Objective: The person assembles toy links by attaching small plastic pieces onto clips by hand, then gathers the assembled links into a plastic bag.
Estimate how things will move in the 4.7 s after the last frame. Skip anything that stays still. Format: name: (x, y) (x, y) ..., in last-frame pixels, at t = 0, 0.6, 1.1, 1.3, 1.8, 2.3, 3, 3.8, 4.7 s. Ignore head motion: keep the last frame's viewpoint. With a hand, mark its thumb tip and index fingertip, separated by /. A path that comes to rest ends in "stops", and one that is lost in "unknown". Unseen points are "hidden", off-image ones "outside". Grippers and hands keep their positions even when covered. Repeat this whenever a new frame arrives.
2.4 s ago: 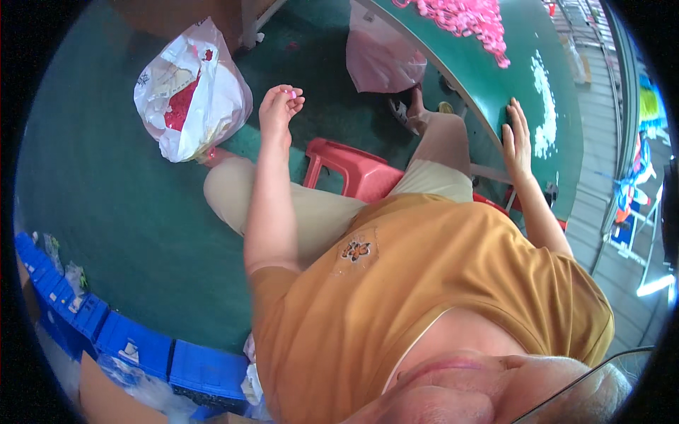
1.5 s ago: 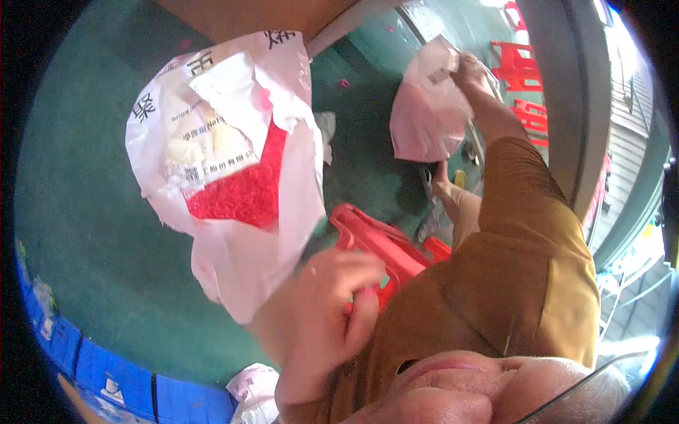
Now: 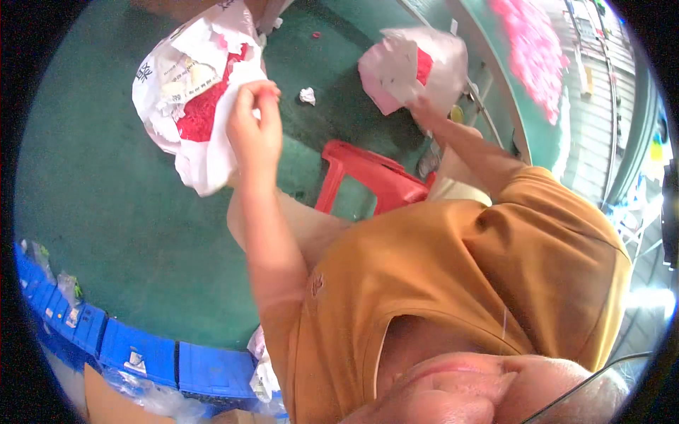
white plastic bag of pink links: (412, 70) (414, 160) (421, 155) (421, 157) (440, 164) (425, 153) (419, 140) (441, 160) (419, 141)
pile of pink toy links: (533, 48) (533, 48) (533, 48) (533, 48) (533, 48) (533, 48) (533, 48) (533, 48) (516, 25)
left hand: (266, 92)/(271, 89) (421, 187)/(422, 187) (418, 147)/(419, 137) (407, 142)/(408, 136) (398, 185)/(393, 169) (347, 142)/(338, 138) (366, 111)/(355, 108) (358, 111)/(355, 107) (368, 105)/(374, 96)
right hand: (407, 104)/(409, 101) (445, 191)/(440, 189) (461, 192)/(453, 192) (471, 192)/(462, 192) (470, 185)/(457, 178) (473, 187)/(465, 185) (427, 182)/(424, 155) (459, 222)/(450, 219) (517, 50)/(527, 20)

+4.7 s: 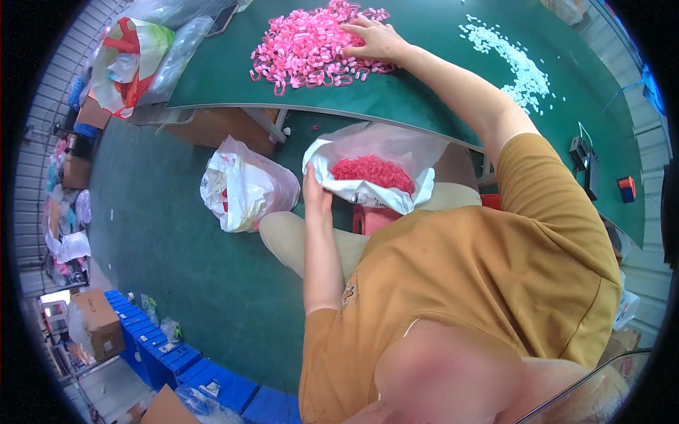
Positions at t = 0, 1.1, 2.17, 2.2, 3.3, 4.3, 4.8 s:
white plastic bag of pink links: (373, 167) (368, 160) (357, 167) (353, 168) (365, 166) stops
pile of pink toy links: (313, 48) (344, 51) (319, 34) stops
left hand: (305, 162)/(313, 155) (365, 196)/(350, 193) (347, 204)/(349, 196) (347, 205)/(349, 196) (349, 200)/(353, 192) (351, 205)/(355, 197) (351, 206)/(353, 199)
right hand: (338, 55)/(336, 26) (394, 34)/(390, 26) (374, 166)/(356, 159) (375, 172)/(357, 167) (327, 132)/(314, 119) (364, 121)/(353, 111) (308, 105)/(298, 93)

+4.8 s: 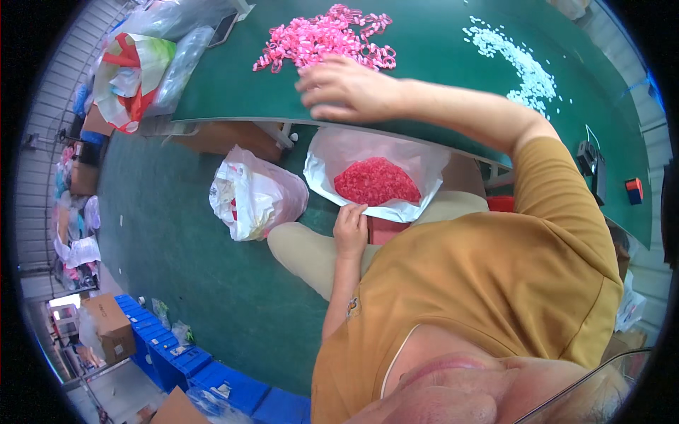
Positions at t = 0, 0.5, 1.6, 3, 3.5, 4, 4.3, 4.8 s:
white plastic bag of pink links: (375, 175) (377, 169) (376, 175) (375, 172) (375, 172) (379, 178) (378, 173) (361, 169)
pile of pink toy links: (324, 40) (341, 31) (334, 29) stops
right hand: (319, 118)/(309, 104) (279, 75)/(273, 62) (376, 153)/(358, 150) (294, 131)/(285, 122) (285, 107)/(277, 92) (375, 184)/(354, 166) (387, 135)/(375, 112) (385, 199)/(368, 181)

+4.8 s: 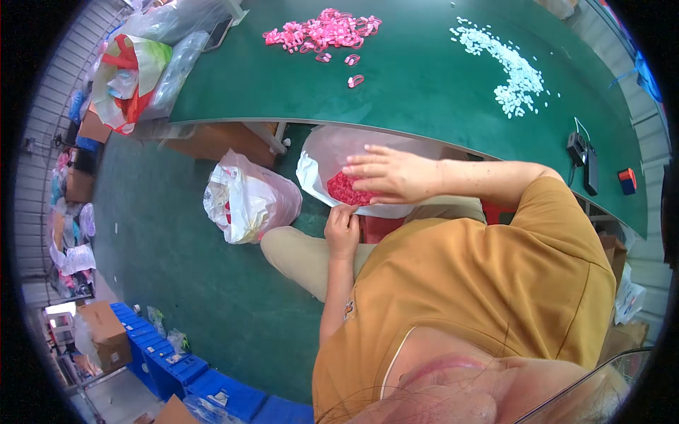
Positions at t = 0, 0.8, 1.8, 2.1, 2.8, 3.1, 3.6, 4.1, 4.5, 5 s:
white plastic bag of pink links: (350, 170) (358, 174) (367, 174) (365, 175) (365, 171) stops
pile of pink toy links: (323, 32) (309, 51) (308, 56) (305, 55) (301, 51) (301, 52) (305, 55) (304, 57) (321, 58) (337, 64)
right hand: (373, 195)/(356, 179) (314, 27)/(313, 20) (348, 123)/(344, 113) (357, 166)/(349, 158) (319, 88)/(307, 83) (322, 88)/(313, 81) (337, 74)/(331, 73) (329, 72)/(330, 66) (258, 39)/(266, 23) (291, 57)/(287, 41)

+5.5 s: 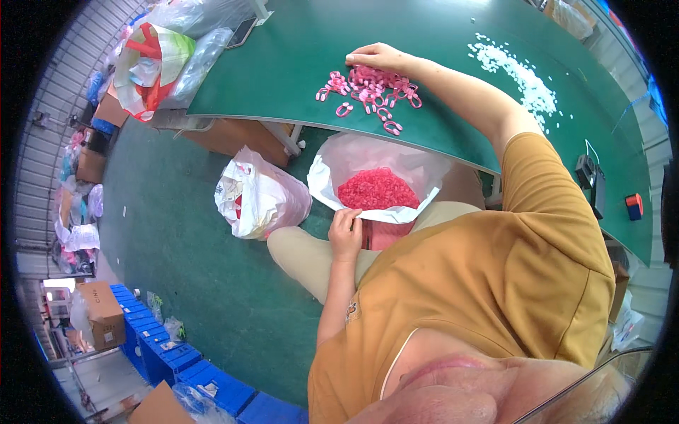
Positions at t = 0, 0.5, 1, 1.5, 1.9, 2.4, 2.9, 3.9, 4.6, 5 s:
white plastic bag of pink links: (377, 179) (379, 183) (378, 183) (375, 181) (378, 181) (378, 183) (370, 182) (350, 211) (354, 218) (327, 203)
pile of pink toy links: (371, 87) (376, 96) (364, 110) (349, 97) (351, 95) (374, 195) (374, 195) hidden hidden hidden
left hand: (356, 218)/(359, 211) (368, 221)/(371, 215) (363, 221)/(365, 215) (358, 221)/(360, 214) (359, 221)/(361, 216) (359, 220)/(361, 214) (358, 223)/(360, 217) (329, 236)/(327, 233) (295, 195)/(285, 187) (328, 231)/(328, 226)
right hand: (349, 61)/(349, 63) (391, 54)/(382, 70) (384, 78)/(371, 98) (370, 99)/(355, 124) (330, 68)/(322, 71) (358, 162)/(349, 162) (392, 196)/(381, 181) (381, 231)/(369, 227) (329, 193)/(329, 192) (388, 140)/(391, 136)

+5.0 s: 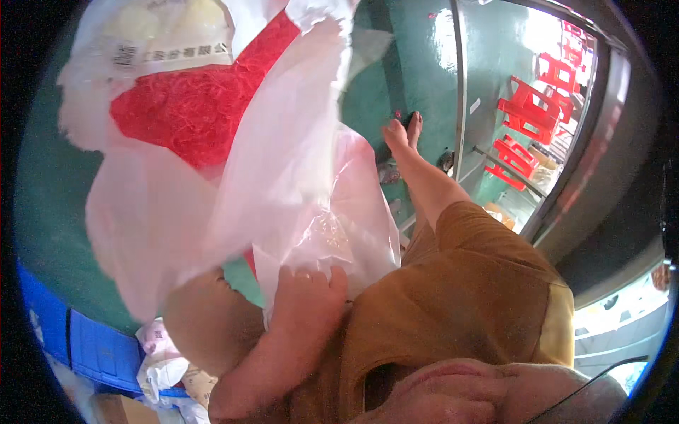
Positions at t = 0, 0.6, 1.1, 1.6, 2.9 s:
white plastic bag of pink links: (339, 212) (327, 163) (322, 170) (353, 196) (327, 199)
pink toy link: (397, 114) (383, 125) (384, 76) hidden (541, 301)
left hand: (337, 294)/(331, 275) (333, 291)/(324, 262) (331, 284)/(323, 251) (318, 300)/(325, 266) (226, 204)/(209, 185)
right hand: (404, 116)/(405, 111) (394, 118)/(406, 118) (380, 78)/(379, 79) (341, 66)/(340, 64) (561, 305)/(565, 298)

